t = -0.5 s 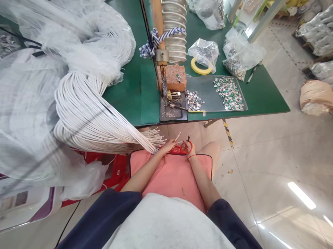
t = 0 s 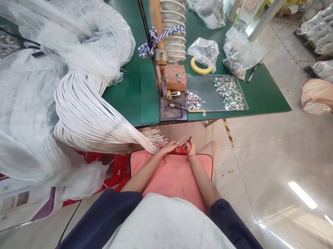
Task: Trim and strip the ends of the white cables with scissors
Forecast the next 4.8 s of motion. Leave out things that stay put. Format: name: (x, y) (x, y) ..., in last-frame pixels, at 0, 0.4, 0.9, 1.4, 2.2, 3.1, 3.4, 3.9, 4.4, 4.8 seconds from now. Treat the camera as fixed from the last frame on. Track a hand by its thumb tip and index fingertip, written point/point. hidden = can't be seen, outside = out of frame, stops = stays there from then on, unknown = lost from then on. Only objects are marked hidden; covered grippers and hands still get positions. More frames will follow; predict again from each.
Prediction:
red-handled scissors: (189, 144) (190, 144) (185, 144) (183, 145) (183, 146) (185, 145) (186, 144) (186, 144) (184, 145) (182, 145)
left hand: (181, 144)/(179, 147) (181, 142)/(179, 145) (176, 138)/(176, 140) (176, 137)/(176, 139) (176, 137)/(176, 139) (176, 138)/(176, 141) (177, 139)/(178, 141) (176, 138)/(177, 139) (175, 135)/(176, 140) (175, 135)/(175, 140)
right hand: (184, 138)/(184, 143) (187, 137)/(185, 142) (181, 140)/(179, 144) (179, 141)/(178, 146) (178, 142)/(181, 148) (179, 141)/(180, 146) stops

